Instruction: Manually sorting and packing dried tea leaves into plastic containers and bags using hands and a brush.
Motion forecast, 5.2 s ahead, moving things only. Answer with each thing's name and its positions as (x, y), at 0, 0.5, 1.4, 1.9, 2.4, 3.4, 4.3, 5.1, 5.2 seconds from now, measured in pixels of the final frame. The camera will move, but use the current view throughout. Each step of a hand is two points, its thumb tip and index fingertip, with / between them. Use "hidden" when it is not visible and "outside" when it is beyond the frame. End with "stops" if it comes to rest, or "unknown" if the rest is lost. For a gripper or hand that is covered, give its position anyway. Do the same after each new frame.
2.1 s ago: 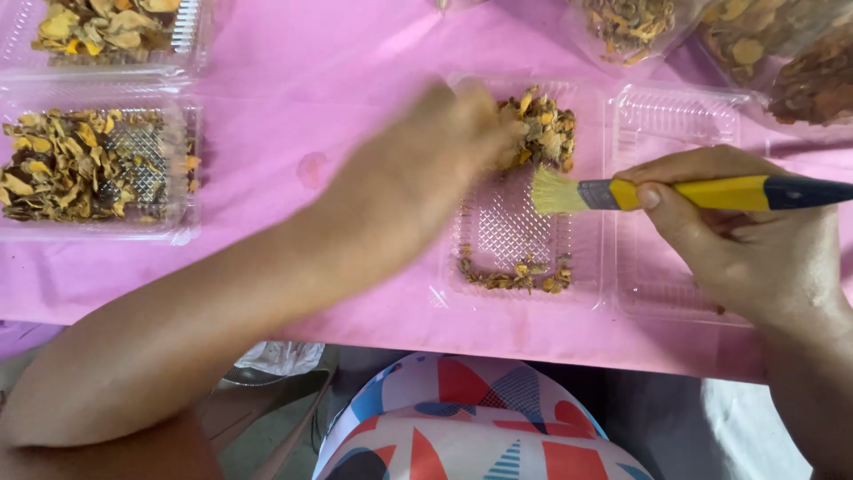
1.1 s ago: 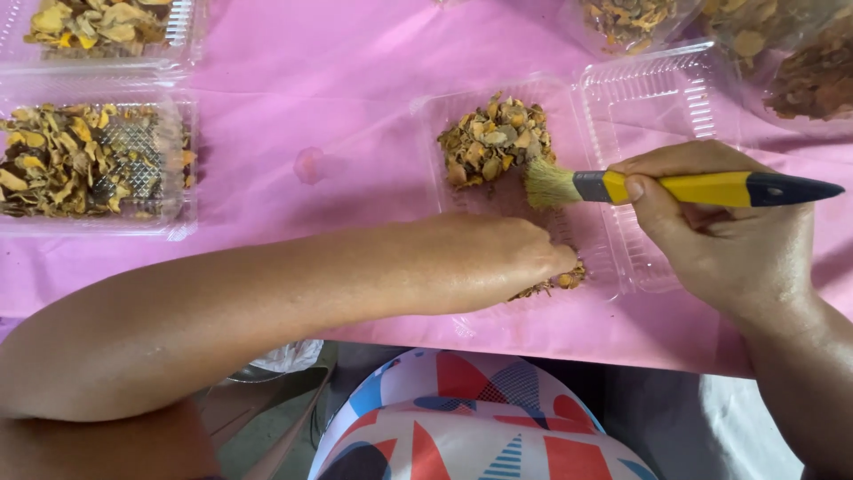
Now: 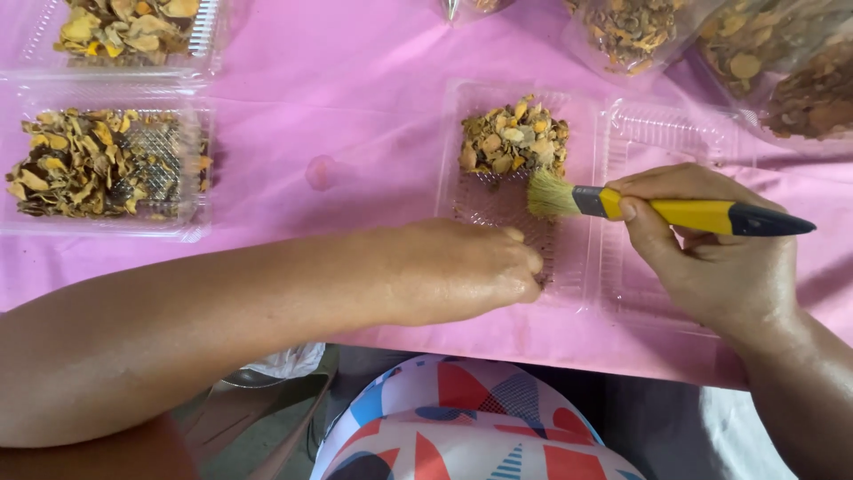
yellow-handled paintbrush: (666, 211) (667, 210) (748, 162) (682, 246) (535, 221) (602, 251) (555, 246) (635, 202) (595, 208)
clear plastic clamshell container with dried leaves: (594, 207) (595, 207) (593, 210) (593, 210) (591, 212) (594, 221) (594, 224) (587, 215) (578, 222)
left hand: (512, 307)/(503, 306) (499, 293)/(485, 296) (533, 128)/(547, 107) (486, 62)/(537, 18) (470, 86)/(449, 94) (488, 86)/(460, 108) (476, 93)/(452, 113) (455, 126)/(429, 136) (439, 138)/(403, 144)
right hand: (626, 203)/(624, 189) (626, 204)/(622, 189) (740, 149)/(744, 141) (658, 246)/(640, 227) (504, 232)/(499, 234) (574, 271)/(548, 257) (537, 246)/(517, 242) (626, 226)/(609, 193) (597, 243)/(572, 203)

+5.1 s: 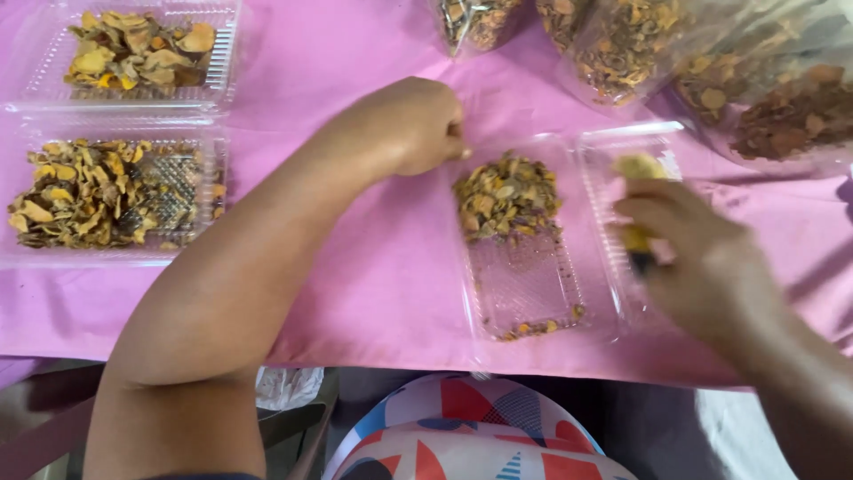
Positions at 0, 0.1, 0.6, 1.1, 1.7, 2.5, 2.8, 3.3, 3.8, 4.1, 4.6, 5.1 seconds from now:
yellow-handled paintbrush: (637, 220) (599, 226) (529, 248) (604, 244) (663, 196) (657, 139) (643, 137) (721, 143) (620, 167) (627, 144) (688, 92) (649, 124)
clear plastic clamshell container with dried leaves: (593, 233) (586, 240) (501, 259) (493, 258) (521, 200) (503, 201) (497, 209) (501, 212) (492, 215) (493, 209) (510, 211) (508, 214)
left hand: (467, 154)/(442, 163) (455, 165)/(420, 171) (385, 137)/(410, 138) (398, 127)/(376, 120) (402, 168)/(398, 183) (484, 318)/(503, 312) (481, 332)/(503, 328) (482, 341)/(497, 332) (483, 338)/(499, 333) (486, 336)/(501, 329) (475, 338)/(497, 330) (491, 332)/(502, 324)
right hand: (629, 242)/(613, 212) (603, 258)/(579, 222) (566, 276)/(508, 264) (611, 291)/(574, 270) (640, 211)/(618, 195) (631, 141)/(616, 134) (621, 139)/(608, 132) (688, 136)/(679, 137) (595, 173)/(576, 160) (600, 148)/(586, 135) (675, 96)/(660, 66) (652, 116)/(630, 80)

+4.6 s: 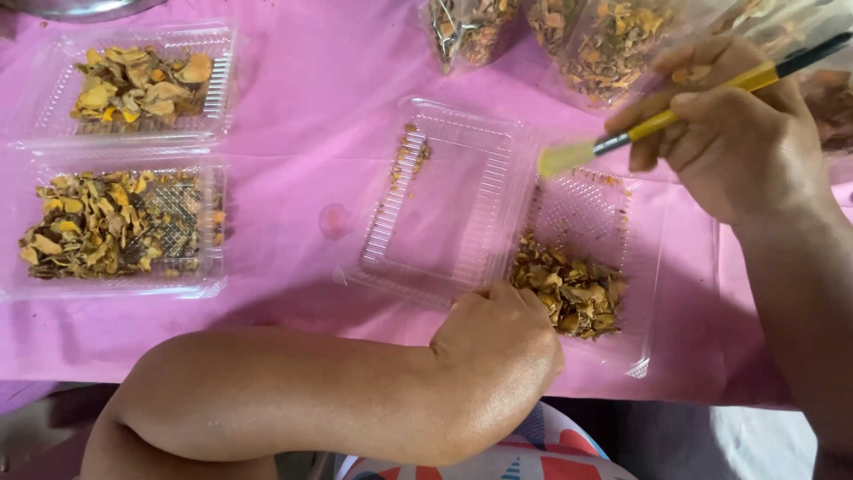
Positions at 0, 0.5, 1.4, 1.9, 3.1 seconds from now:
yellow-handled paintbrush: (686, 109) (650, 140) (665, 161) (732, 151) (688, 229)
left hand: (478, 359)/(500, 351) (494, 353)/(505, 344) (495, 356)/(509, 344) (491, 363)/(506, 343) (501, 357)/(516, 344)
right hand: (673, 113)/(655, 83) (650, 133)/(626, 98) (637, 170)/(639, 121) (685, 145)/(681, 138) (631, 223)/(609, 211)

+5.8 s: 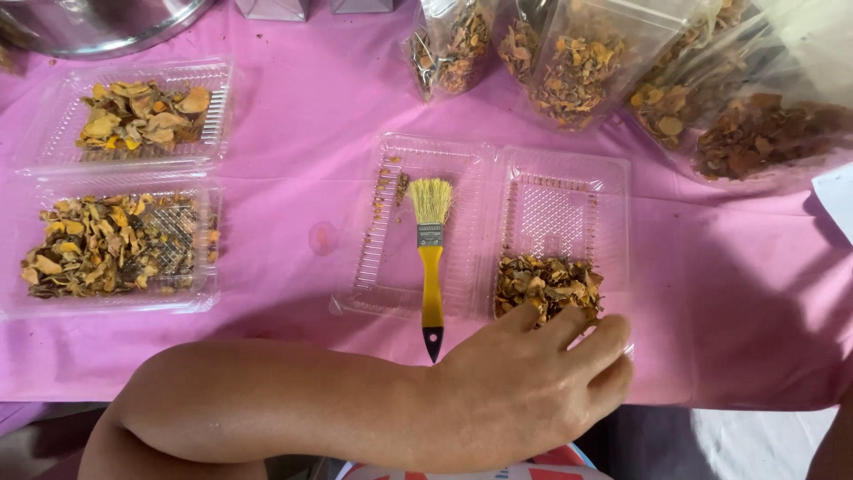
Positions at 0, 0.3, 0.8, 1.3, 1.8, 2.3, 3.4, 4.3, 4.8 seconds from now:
empty clear zip bag: hidden hidden (583, 138) (555, 149) (569, 166) (550, 194) (550, 198) (489, 194) (498, 197)
left hand: (592, 369)/(611, 355) (621, 330)/(658, 203) (547, 144)/(435, 22) (560, 220)/outside (590, 253)/(583, 43) (577, 295)/(630, 89) (556, 280)/(649, 123) (504, 236)/(674, 116) (507, 244)/(648, 127)

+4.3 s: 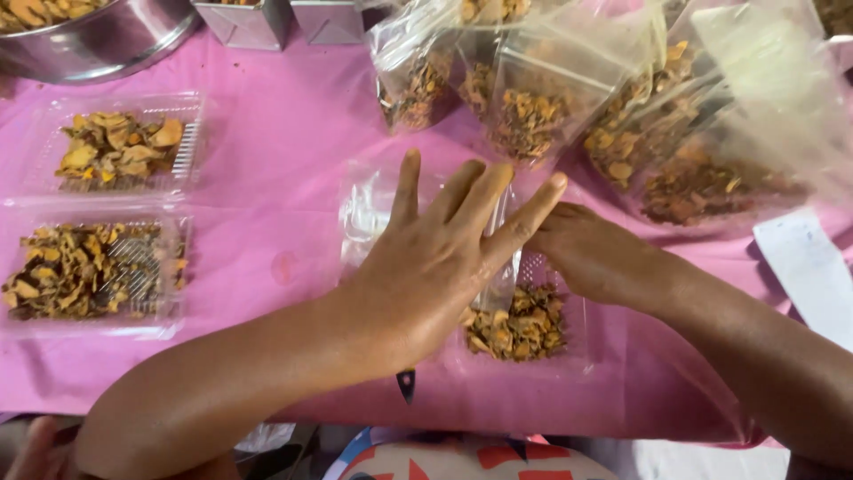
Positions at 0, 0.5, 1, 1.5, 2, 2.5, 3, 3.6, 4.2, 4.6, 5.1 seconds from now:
empty clear zip bag: (429, 233) (430, 242) (398, 245) (372, 244) (368, 244) (371, 245) (373, 246) (385, 243) (395, 243) (407, 231) (408, 232)
left hand: (433, 279)/(555, 187) (439, 284)/(544, 190) (449, 287)/(519, 182) (425, 265)/(472, 164) (416, 275)/(467, 165) (421, 277)/(472, 173) (423, 276)/(475, 173) (425, 299)/(469, 164) (443, 309)/(472, 164) (445, 298)/(456, 152) (456, 319)/(464, 148)
right hand: (561, 261)/(508, 250) (523, 210)/(498, 198) (515, 195)/(493, 187) (470, 219)/(442, 180) (472, 215)/(442, 196) (468, 212)/(442, 212) (463, 220)/(442, 219) (473, 210)/(438, 202) (480, 211)/(461, 208) (474, 231)/(443, 190) (470, 208)/(446, 196)

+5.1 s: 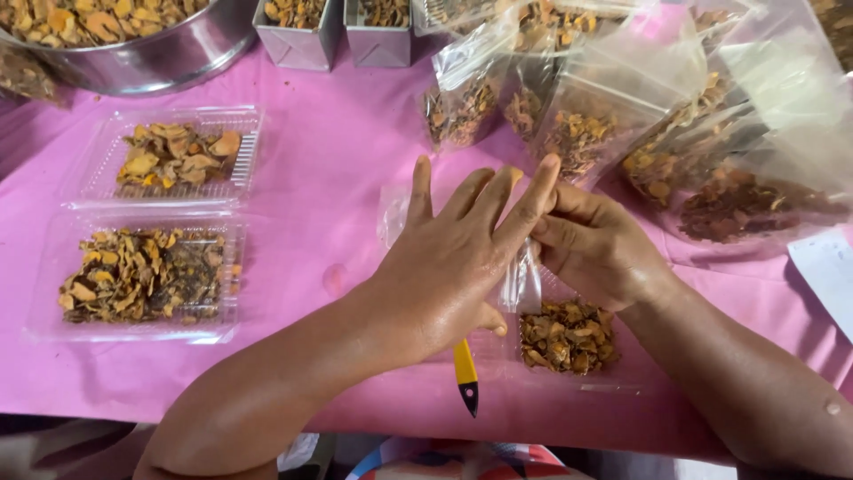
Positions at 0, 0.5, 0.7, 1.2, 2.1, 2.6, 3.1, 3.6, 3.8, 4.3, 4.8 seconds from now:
empty clear zip bag: (473, 243) (483, 235) (481, 237) (491, 237) (455, 240) (496, 237) (502, 246) (524, 254) (529, 257) (546, 242) (548, 233)
left hand: (507, 332)/(549, 166) (500, 328)/(550, 160) (496, 326)/(550, 158) (487, 332)/(548, 161) (489, 310)/(557, 170) (501, 298)/(566, 162) (513, 313)/(568, 169) (529, 329)/(584, 180) (530, 321)/(590, 184) (537, 320)/(586, 172) (572, 273)/(519, 268)
right hand: (537, 224)/(513, 210) (540, 222)/(525, 223) (540, 228)/(527, 219) (541, 233)/(530, 227) (528, 233)/(527, 238) (539, 230)/(523, 207) (540, 238)/(519, 224) (540, 250)/(510, 223) (538, 248)/(519, 242) (549, 226)/(546, 228) (552, 249)/(542, 255)

